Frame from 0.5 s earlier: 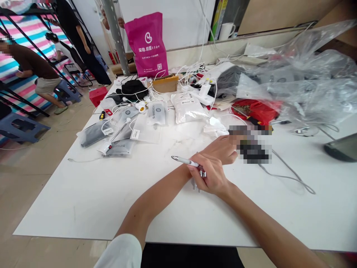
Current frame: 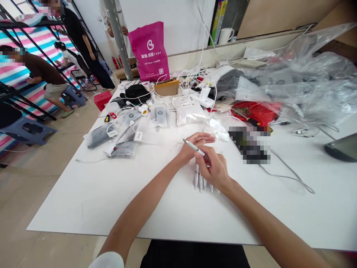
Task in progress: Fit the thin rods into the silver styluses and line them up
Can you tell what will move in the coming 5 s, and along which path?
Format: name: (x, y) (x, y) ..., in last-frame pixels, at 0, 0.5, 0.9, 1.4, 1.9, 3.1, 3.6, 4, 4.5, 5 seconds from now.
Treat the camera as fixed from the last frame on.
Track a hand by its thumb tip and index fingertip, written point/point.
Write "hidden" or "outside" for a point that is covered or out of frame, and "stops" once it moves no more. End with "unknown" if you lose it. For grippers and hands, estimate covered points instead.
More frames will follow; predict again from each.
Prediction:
silver-white stylus barrel: (199, 150) (199, 143) (199, 144) (197, 143) (195, 147) (192, 149) (200, 148) (204, 146) (201, 148) (200, 148)
grey stylus tip section: (189, 144) (191, 136) (189, 136) (187, 136) (185, 141) (181, 145) (169, 140) (166, 138) (173, 138) (173, 138)
left hand: (213, 139)/(213, 136) (195, 138)/(197, 139) (193, 138)/(193, 137) (192, 137)/(192, 138) (191, 140)/(190, 143) (181, 140)/(182, 141) (165, 134)/(167, 138) (160, 132)/(164, 136) (168, 134)/(174, 134) (167, 134)/(174, 134)
right hand: (196, 154)/(195, 150) (197, 144)/(198, 145) (196, 145)/(198, 147) (196, 146)/(196, 147) (194, 149)/(195, 149) (193, 151)/(191, 151) (196, 148)/(193, 146) (199, 146)/(196, 144) (198, 147)/(194, 145) (197, 148)/(193, 146)

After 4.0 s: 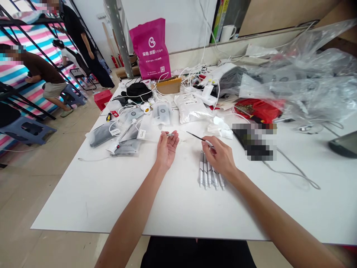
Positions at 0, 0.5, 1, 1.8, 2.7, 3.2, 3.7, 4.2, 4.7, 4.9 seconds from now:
silver-white stylus barrel: (209, 144) (205, 145) (205, 146) (205, 145) (202, 146) (202, 146) (202, 143) (198, 136) stops
grey stylus tip section: (170, 136) (178, 136) (178, 136) (176, 137) (178, 139) (175, 138) (178, 140) (181, 143) (189, 146) (188, 147)
thin dark rod: (195, 136) (193, 139) (193, 140) (186, 139) (187, 141) (185, 139) (188, 141) hidden hidden hidden
left hand: (164, 130)/(168, 134) (173, 131)/(178, 131) (172, 131)/(178, 131) (172, 131)/(177, 132) (178, 133)/(182, 135) (184, 136)/(186, 136) (186, 138)/(187, 138) (190, 142)/(189, 140) (197, 145)/(194, 144) (198, 146)/(195, 144)
right hand: (205, 143)/(201, 142) (202, 145)/(198, 143) (202, 145)/(198, 144) (200, 145)/(198, 143) (198, 147)/(197, 145) (198, 147)/(199, 145) (197, 144)/(201, 140) (196, 137)/(200, 133) (199, 137)/(202, 127) (199, 137)/(202, 124)

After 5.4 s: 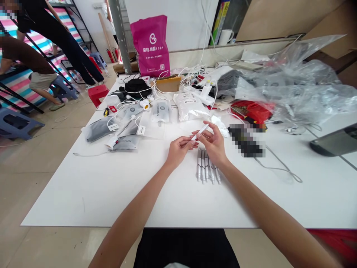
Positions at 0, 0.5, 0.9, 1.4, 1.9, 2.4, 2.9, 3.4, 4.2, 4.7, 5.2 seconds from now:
grey stylus tip section: (189, 143) (190, 142) (191, 142) (191, 143) (188, 145) (193, 144) (191, 149) (191, 152) stops
left hand: (197, 141)/(195, 141) (198, 142)/(196, 142) (198, 142)/(195, 142) (199, 144)/(196, 144) (199, 143)/(196, 141) (199, 145)/(194, 139) (194, 146)/(194, 142) (194, 147)/(195, 143) (195, 148)/(198, 144) (195, 149)/(198, 142) (193, 146)/(194, 142)
right hand: (198, 134)/(203, 123) (200, 133)/(200, 126) (199, 133)/(199, 129) (198, 134)/(202, 133) (198, 133)/(202, 134) (198, 133)/(200, 133) (197, 136)/(197, 130) (194, 138)/(196, 129) (199, 134)/(198, 128) (203, 131)/(208, 125) (206, 129)/(211, 127)

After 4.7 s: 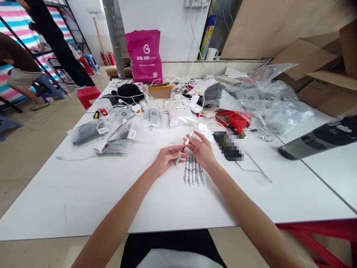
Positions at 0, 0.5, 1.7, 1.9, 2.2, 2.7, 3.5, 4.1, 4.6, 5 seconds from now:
silver-white stylus barrel: (189, 139) (191, 139) (186, 140) (185, 140) (188, 139) (191, 141) (189, 151) (189, 153) (189, 150) (189, 149)
grey stylus tip section: (178, 159) (178, 158) (175, 154) stops
thin dark rod: (183, 150) (180, 149) (178, 147) (177, 147) (177, 148) (175, 146) stops
left hand: (183, 153)/(185, 147) (181, 151)/(182, 147) (178, 148)/(178, 142) (178, 148)/(179, 143) (179, 149)/(177, 146) stops
right hand: (190, 137)/(195, 132) (192, 135)/(197, 134) (184, 143)/(190, 133) (183, 143)/(189, 134) (187, 140)/(194, 133) (184, 140)/(186, 137) (182, 150)/(180, 147) (181, 149)/(178, 147) (180, 147)/(177, 144) (181, 146)/(179, 144)

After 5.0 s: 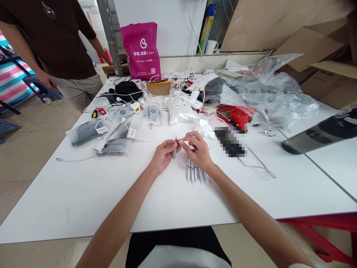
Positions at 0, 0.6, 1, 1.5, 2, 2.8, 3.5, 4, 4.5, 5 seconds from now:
silver-white stylus barrel: (191, 147) (190, 146) (188, 148) (196, 142) (193, 137) (186, 143) (192, 141) (193, 139) (193, 140) (188, 144)
grey stylus tip section: (175, 153) (171, 151) (171, 148) (174, 153) (177, 156) (172, 158) (173, 158) (174, 160) (176, 160) (177, 162)
thin dark rod: (176, 142) (173, 140) (177, 140) (177, 144) hidden hidden hidden (180, 153) (182, 155) (182, 157)
left hand: (177, 145)/(175, 143) (176, 143)/(173, 141) (180, 145)/(179, 145) (180, 145)/(176, 141) (186, 148)/(186, 143) (179, 141)/(182, 148) (181, 144)/(185, 147) (182, 144)/(185, 149) (187, 146)/(188, 149) (189, 146)/(187, 151)
right hand: (182, 144)/(180, 142) (185, 142)/(181, 140) (185, 145)/(180, 144) (188, 137)/(186, 136) (189, 134)/(188, 136) (181, 141)/(177, 141) (189, 134)/(186, 137) (188, 136)/(188, 139) (188, 137)/(188, 140) (182, 141)/(184, 145)

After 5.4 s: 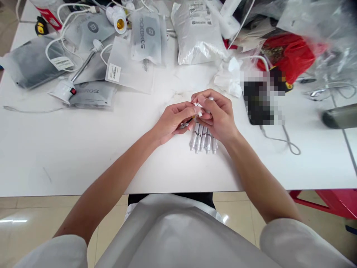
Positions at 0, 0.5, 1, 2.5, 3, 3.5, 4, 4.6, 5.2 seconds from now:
silver-white stylus barrel: (205, 102) (216, 101) (215, 102) (213, 103) (236, 96) (222, 100) (214, 102) (211, 104) (212, 106)
grey stylus tip section: (183, 125) (186, 124) (186, 125) (185, 124) (187, 126) (182, 119) (179, 119) (174, 112) (176, 113)
thin dark rod: (191, 119) (195, 118) (194, 119) (193, 119) (196, 121) (187, 110) (183, 109) (178, 99) (181, 104)
left hand: (206, 106)/(197, 115) (207, 109)/(203, 113) (209, 106)/(203, 113) (208, 106)/(203, 115) (209, 109)/(206, 116) (198, 100)/(198, 106) (196, 100)/(196, 103) (188, 91)/(188, 94) (192, 93)/(189, 96)
right hand: (200, 95)/(197, 104) (211, 95)/(205, 104) (212, 97)/(205, 106) (210, 99)/(198, 108) (275, 60)/(223, 79) (218, 97)/(208, 96) (203, 105)/(200, 98) (202, 104)/(197, 98) (200, 103)/(200, 101)

